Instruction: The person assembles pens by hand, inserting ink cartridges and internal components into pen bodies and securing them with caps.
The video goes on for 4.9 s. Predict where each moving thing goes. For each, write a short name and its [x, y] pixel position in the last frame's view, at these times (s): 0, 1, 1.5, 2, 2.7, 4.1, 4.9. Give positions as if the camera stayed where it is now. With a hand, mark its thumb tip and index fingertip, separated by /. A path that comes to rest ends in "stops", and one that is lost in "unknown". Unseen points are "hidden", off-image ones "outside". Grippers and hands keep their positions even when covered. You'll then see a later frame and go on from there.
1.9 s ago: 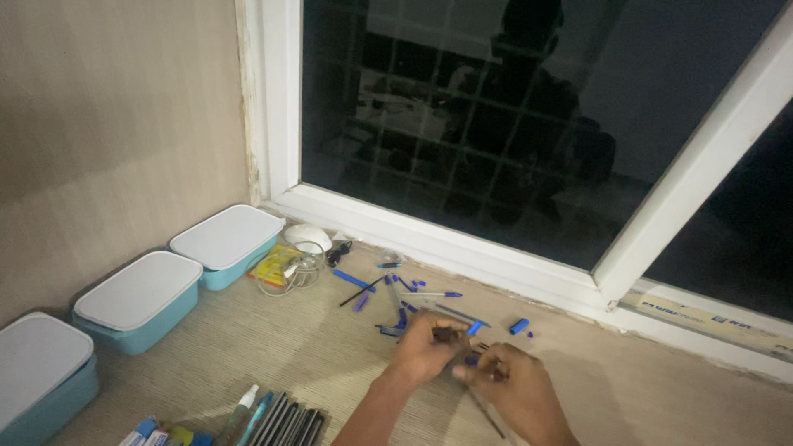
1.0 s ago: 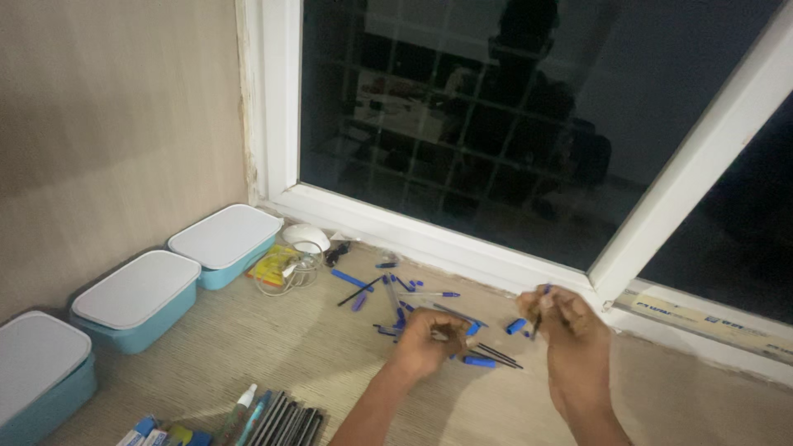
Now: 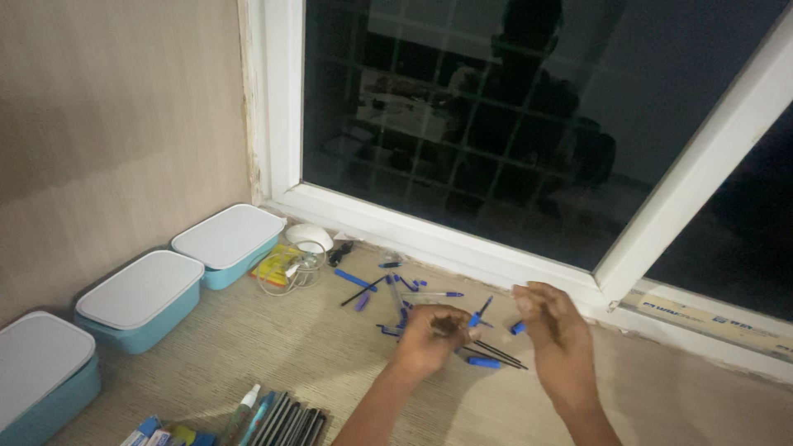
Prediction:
blue pen body: [467, 331] [338, 283] [320, 282] [325, 281] [325, 277] [465, 315] [463, 318]
dark ink refill with blue tip: [484, 307] [333, 256] [312, 256] [316, 255] [312, 254] [502, 319] [499, 320]
dark translucent pen tip section: hidden hidden hidden hidden [451, 287] [558, 319] [554, 323]
left hand: [479, 336]/[475, 329] [339, 278]/[333, 269] [318, 274]/[314, 269] [325, 273]/[318, 268] [325, 272]/[320, 269] [476, 322]/[479, 316] [476, 321]/[478, 318]
right hand: [522, 301]/[526, 290] [414, 283]/[410, 277] [383, 291]/[361, 287] [419, 319]/[418, 315] [451, 309]/[443, 298] [553, 327]/[557, 316] [548, 324]/[552, 316]

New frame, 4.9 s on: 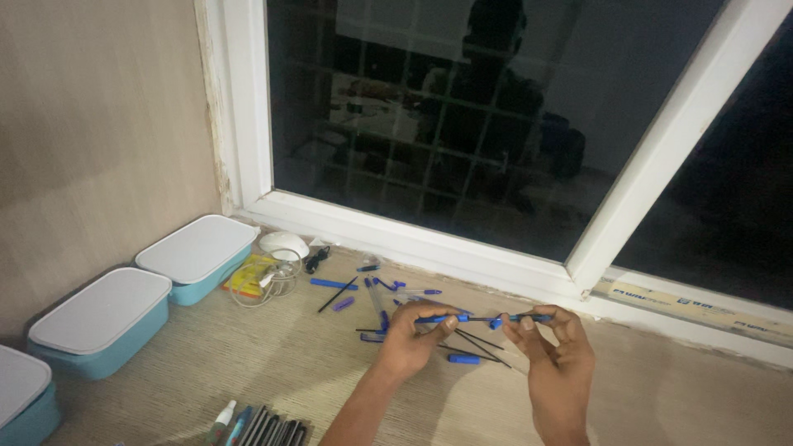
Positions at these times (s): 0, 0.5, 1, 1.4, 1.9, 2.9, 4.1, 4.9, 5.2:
blue pen body: [444, 318] [444, 320] [443, 317] [447, 325] [448, 330] [460, 342] [459, 344] [433, 309] [439, 320]
dark translucent pen tip section: [530, 318] [526, 320] [508, 326] [478, 334] [481, 340] [490, 346] [488, 354] [468, 305] [471, 324]
blue pen cap: [463, 359] [463, 359] [463, 359] [463, 359] [463, 359] [463, 359] [463, 359] [465, 362] [504, 342]
left hand: [456, 321]/[458, 318] [457, 322]/[460, 320] [453, 321]/[455, 316] [461, 331]/[461, 321] [459, 337]/[458, 325] [469, 346]/[471, 336] [467, 350]/[471, 341] [442, 314]/[439, 299] [445, 326]/[446, 318]
right hand: [525, 320]/[529, 312] [518, 328]/[521, 316] [504, 334]/[505, 320] [492, 340]/[487, 333] [493, 352]/[491, 338] [499, 341]/[489, 362] [494, 343]/[500, 380] [467, 369]/[468, 353] [501, 345]/[500, 339]

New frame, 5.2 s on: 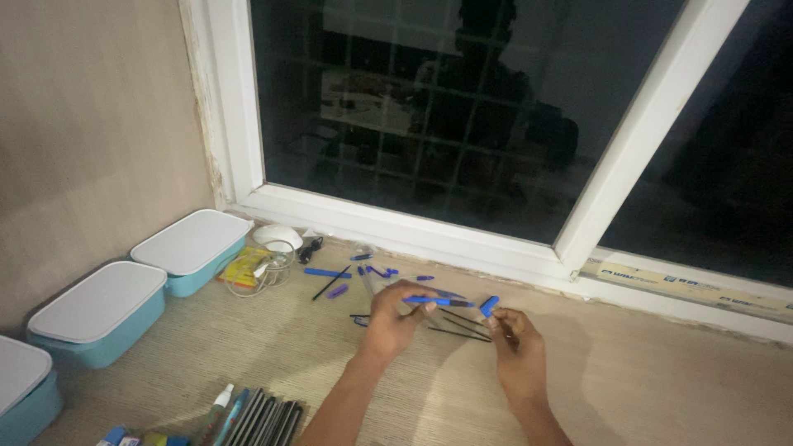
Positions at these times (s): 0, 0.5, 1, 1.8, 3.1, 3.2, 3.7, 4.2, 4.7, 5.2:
blue pen body: [430, 301] [434, 302] [431, 299] [440, 305] [467, 318] [489, 323] outside outside outside outside
blue pen cap: [494, 321] [498, 319] [498, 315] [511, 314] [509, 317] [535, 320] [714, 438] outside outside outside
left hand: [436, 307]/[437, 299] [437, 308]/[438, 300] [438, 303]/[437, 293] [446, 309]/[444, 299] [473, 323]/[472, 318] [498, 330]/[495, 326] outside outside outside [503, 392]/[496, 355]
right hand: [491, 324]/[490, 318] [495, 322]/[490, 313] [502, 326]/[501, 316] [514, 317]/[522, 299] [506, 319]/[506, 307] [536, 327]/[532, 311] outside/[710, 418] outside outside outside

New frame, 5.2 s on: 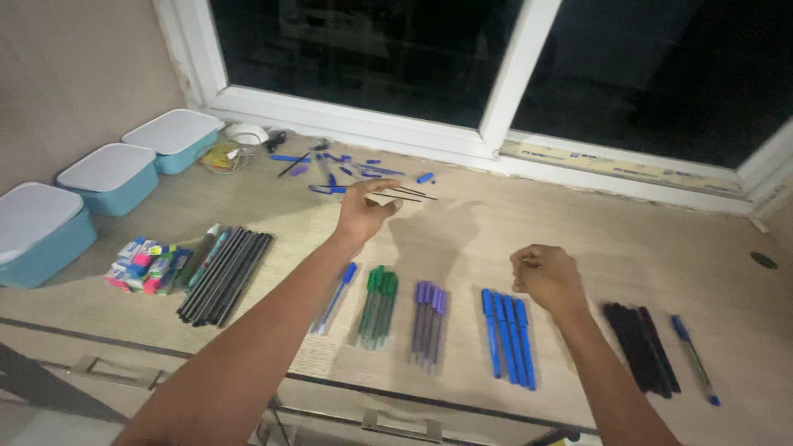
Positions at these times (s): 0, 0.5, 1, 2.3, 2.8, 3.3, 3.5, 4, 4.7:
clear pen barrel: [362, 179] [362, 179] [362, 179] [362, 179] [356, 173] [351, 167] [351, 167] [347, 166] [359, 171]
thin dark ink refill: hidden hidden hidden hidden hidden hidden hidden [409, 192] [424, 175]
left hand: [402, 206]/[400, 185] [361, 193]/[361, 177] [320, 175]/[322, 163] [312, 167]/[309, 160] [307, 160]/[303, 152] [322, 149]/[319, 151] [326, 150]/[331, 155] [320, 142]/[333, 152] [336, 146]/[348, 152]
right hand: [520, 266]/[514, 264] [438, 230]/[435, 231] [330, 247]/[314, 242] [398, 192]/[396, 186] [370, 179]/[369, 178] [368, 172]/[367, 169] [369, 176]/[369, 174] [407, 197]/[409, 193] [425, 178]/[424, 173]

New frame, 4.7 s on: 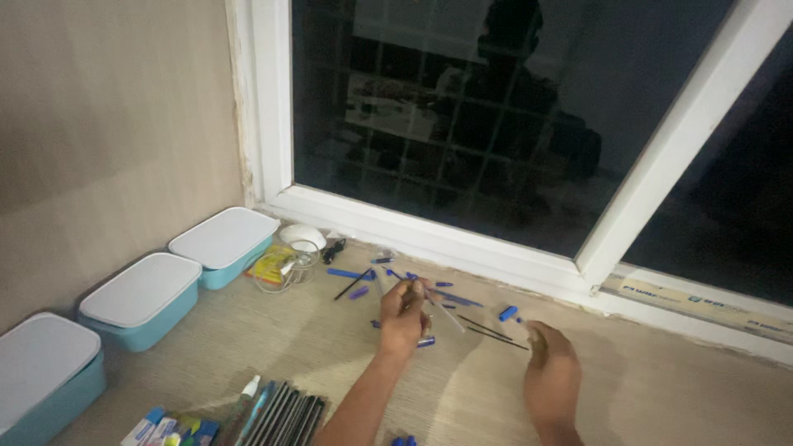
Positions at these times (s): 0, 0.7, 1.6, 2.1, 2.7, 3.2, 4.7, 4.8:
clear pen barrel: [441, 311] [441, 303] [443, 298] [471, 317] [474, 320] stops
thin dark ink refill: [530, 331] [491, 330] [491, 330] [491, 332] [484, 332] stops
left hand: [418, 282]/[431, 288] [414, 274]/[423, 285] [411, 275]/[422, 282] [453, 296]/[452, 303] [456, 301]/[449, 291] [454, 304]/[453, 298] [446, 300]/[437, 285] [452, 304]/[445, 289]
right hand: [533, 336]/[529, 326] [520, 347]/[516, 338] [518, 347]/[516, 339] [506, 354]/[508, 345] [505, 351]/[505, 347] [503, 354]/[503, 347] [508, 358]/[504, 354] [505, 358]/[502, 354]

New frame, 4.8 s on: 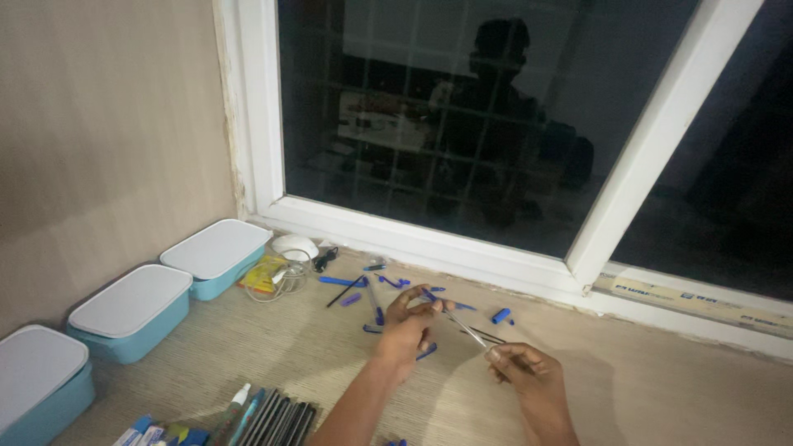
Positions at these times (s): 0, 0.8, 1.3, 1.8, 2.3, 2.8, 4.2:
clear pen barrel: [462, 326] [429, 293] [387, 275] [373, 272] [378, 273] [382, 269] [441, 298]
left hand: [439, 306]/[432, 292] [408, 283]/[418, 283] [370, 272]/[380, 272] [349, 268]/[361, 276] [352, 270]/[365, 279] [359, 269]/[364, 275] [412, 287]/[410, 281]
right hand: [495, 357]/[492, 354] [538, 334]/[530, 341] [547, 342]/[541, 348] [530, 343]/[522, 354] [428, 285]/[424, 278] [405, 278]/[403, 272] [473, 316]/[481, 299]

